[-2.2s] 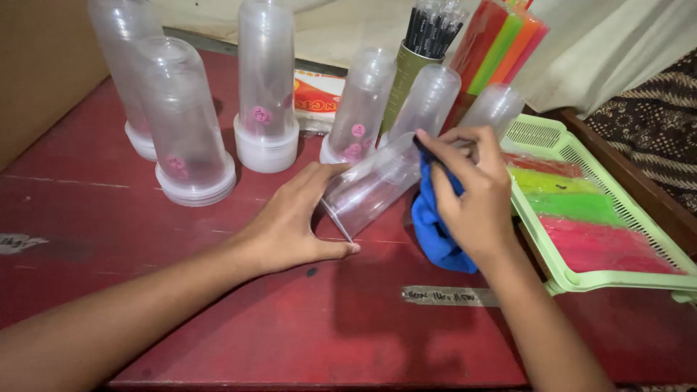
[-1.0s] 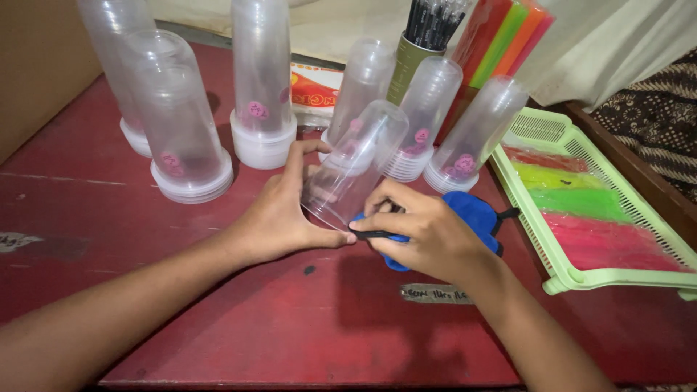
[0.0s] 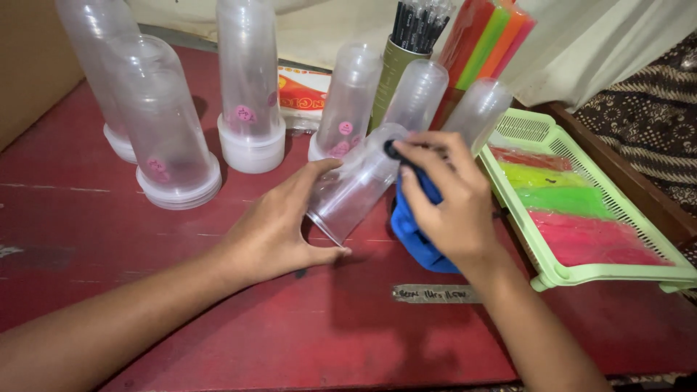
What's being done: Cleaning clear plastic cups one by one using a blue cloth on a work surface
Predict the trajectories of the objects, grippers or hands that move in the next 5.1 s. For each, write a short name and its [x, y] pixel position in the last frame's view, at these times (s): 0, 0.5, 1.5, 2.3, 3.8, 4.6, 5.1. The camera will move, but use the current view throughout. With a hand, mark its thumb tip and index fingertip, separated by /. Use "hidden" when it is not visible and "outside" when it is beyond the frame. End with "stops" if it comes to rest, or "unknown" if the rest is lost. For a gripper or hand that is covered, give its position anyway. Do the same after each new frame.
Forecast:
blue cloth with black trim: [419, 223] [440, 225] [421, 222] [447, 225] [435, 225] [447, 227] [433, 229]
left hand: [341, 259]/[340, 163] [342, 253]/[342, 161] [341, 260]/[344, 164] [347, 253]/[341, 156] [340, 254]/[351, 167] [340, 246]/[338, 158] [355, 251]/[348, 166]
right hand: [406, 166]/[395, 147] [342, 241]/[325, 223] [422, 157]/[417, 132] [349, 230]/[342, 219] [369, 199]/[359, 185] [350, 227]/[336, 215] [382, 190]/[374, 175]

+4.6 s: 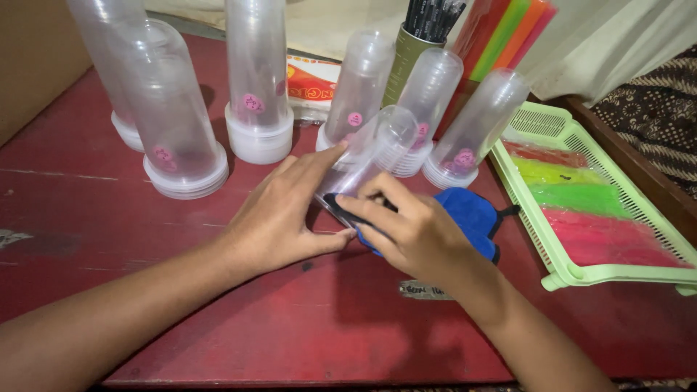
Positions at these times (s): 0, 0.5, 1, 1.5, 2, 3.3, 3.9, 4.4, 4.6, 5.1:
clear plastic cup: [367, 163] [374, 176] [374, 180] [366, 168] [376, 181] [369, 183] [371, 179] [367, 174] [370, 180] [368, 186]
blue cloth with black trim: [457, 221] [444, 223] [430, 220] [454, 221] [426, 222] [419, 225] [442, 219] [437, 223] [427, 225] [416, 225]
left hand: [347, 238]/[347, 148] [362, 244]/[357, 156] [359, 242]/[367, 161] [347, 250]/[348, 140] [354, 256]/[362, 157] [359, 262]/[359, 148] [359, 254]/[350, 155] [357, 249]/[351, 152] [358, 252]/[355, 159] [355, 255]/[364, 162]
right hand: [357, 219]/[343, 207] [391, 181]/[384, 166] [430, 157]/[426, 137] [360, 229]/[337, 210] [419, 164]/[408, 144] [396, 174]/[384, 160] [373, 208]/[362, 182] [377, 194]/[362, 182] [421, 158]/[412, 137] [407, 169]/[395, 148]

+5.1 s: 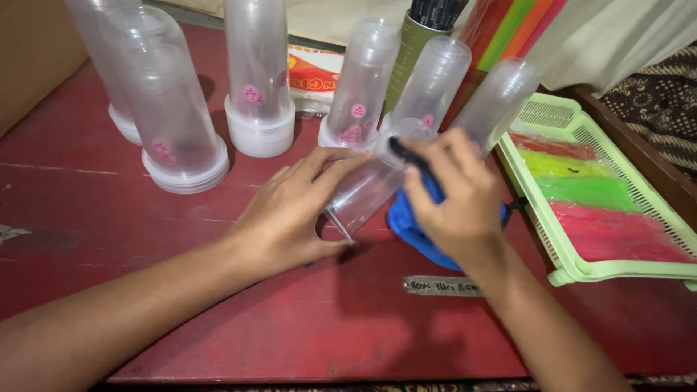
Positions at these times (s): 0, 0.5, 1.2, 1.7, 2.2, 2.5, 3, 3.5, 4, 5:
clear plastic cup: [372, 180] [381, 171] [371, 187] [372, 179] [376, 176] [379, 171] [364, 153] [378, 162] [381, 171] [379, 174]
blue cloth with black trim: [423, 220] [471, 216] [426, 220] [437, 225] [438, 218] [469, 217] [463, 215] [465, 215] [439, 213] [442, 212]
left hand: [359, 250]/[369, 155] [363, 236]/[362, 155] [363, 250]/[358, 153] [361, 244]/[345, 148] [364, 245]/[354, 142] [360, 225]/[365, 151] [359, 230]/[341, 132] [362, 241]/[354, 134] [374, 250]/[360, 144] [349, 239]/[350, 148]
right hand: [413, 162]/[401, 140] [369, 200]/[357, 182] [404, 167]/[392, 147] [400, 175]/[373, 154] [433, 152]/[419, 120] [371, 206]/[356, 176] [367, 216]/[339, 201] [366, 218]/[349, 200] [446, 136]/[436, 114] [445, 139]/[435, 114]

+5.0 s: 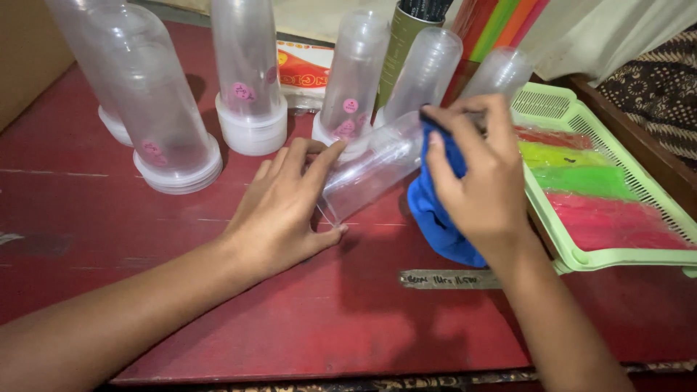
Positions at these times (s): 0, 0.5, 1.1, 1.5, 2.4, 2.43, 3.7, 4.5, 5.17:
clear plastic cup: [372, 169] [367, 162] [371, 173] [370, 174] [370, 177] [370, 177] [312, 194] [298, 165] [305, 150]
blue cloth with black trim: [436, 205] [435, 205] [440, 214] [434, 210] [435, 211] [435, 211] [411, 219] [419, 210] [435, 206]
left hand: [344, 234]/[342, 143] [324, 218]/[339, 131] [321, 218]/[335, 152] [327, 226]/[342, 146] [351, 227]/[331, 157] [351, 229]/[332, 158] [365, 202]/[332, 145] [353, 193]/[298, 119] [342, 184]/[310, 128]
right hand: [437, 131]/[426, 106] [448, 126]/[437, 115] [444, 132]/[424, 108] [440, 138]/[421, 122] [443, 133]/[425, 131] [443, 133]/[425, 130] [389, 175]/[383, 157] [376, 199]/[363, 191] [378, 193]/[366, 184]

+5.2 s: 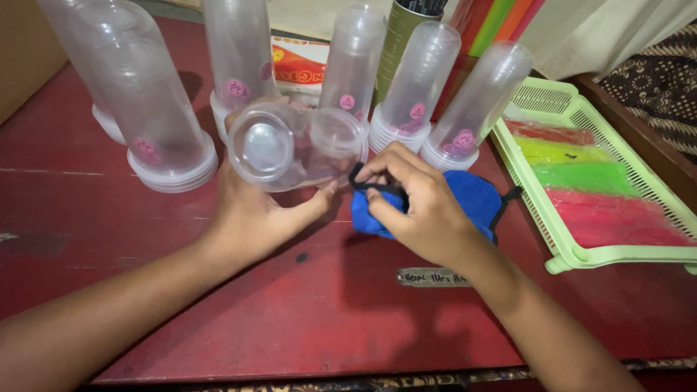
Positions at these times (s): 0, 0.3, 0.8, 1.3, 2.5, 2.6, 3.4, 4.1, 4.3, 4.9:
clear plastic cup: [296, 147] [308, 163] [330, 190] [324, 188] [336, 169] [330, 165] [390, 122] [360, 141] [347, 124] [310, 108]
blue cloth with black trim: [430, 204] [416, 205] [417, 211] [412, 211] [420, 212] [416, 212] [406, 210] [428, 204] [434, 206] [391, 201]
left hand: [334, 182]/[301, 124] [349, 197]/[297, 113] [346, 203]/[327, 134] [335, 184]/[311, 145] [335, 194]/[310, 126] [334, 191]/[305, 126] [316, 163]/[309, 125] [331, 194]/[311, 116] [334, 188]/[296, 128] [310, 154]/[288, 112]
right hand: [372, 191]/[360, 181] [386, 177]/[374, 171] [383, 165]/[390, 160] [380, 165]/[381, 162] [369, 175]/[374, 172] [365, 178]/[369, 174] [372, 171]/[369, 158] [342, 202]/[338, 185] [337, 212]/[337, 198] [402, 174]/[384, 147]

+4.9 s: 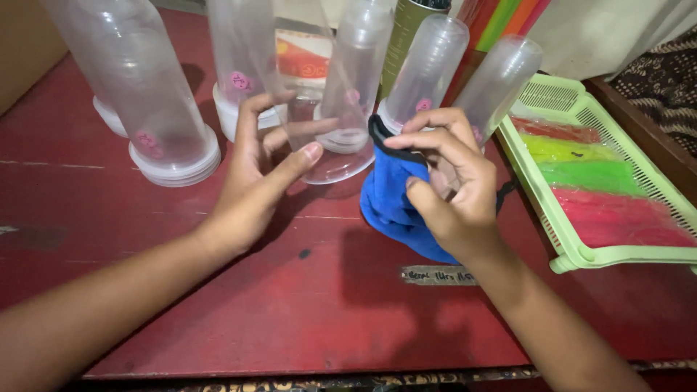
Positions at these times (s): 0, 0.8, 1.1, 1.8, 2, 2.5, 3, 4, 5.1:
clear plastic cup: [318, 103] [304, 134] [288, 117] [334, 146] [334, 156] [328, 161] [350, 165] [338, 197] [365, 196]
blue cloth with black trim: [400, 199] [393, 208] [395, 192] [388, 168] [382, 167] [369, 173] [357, 175] [325, 192] [356, 201]
left hand: [318, 151]/[295, 107] [337, 189]/[321, 121] [320, 165]/[297, 128] [285, 159]/[318, 121] [261, 145]/[322, 133] [267, 121]/[321, 138] [293, 158]/[324, 136] [311, 170]/[326, 159] [340, 229]/[361, 173]
right hand: [411, 172]/[393, 144] [373, 188]/[351, 181] [386, 213]/[403, 150] [408, 182]/[425, 135] [403, 171]/[421, 155] [395, 227]/[370, 169] [405, 175]/[418, 150] [357, 203]/[353, 182] [365, 182]/[349, 200]

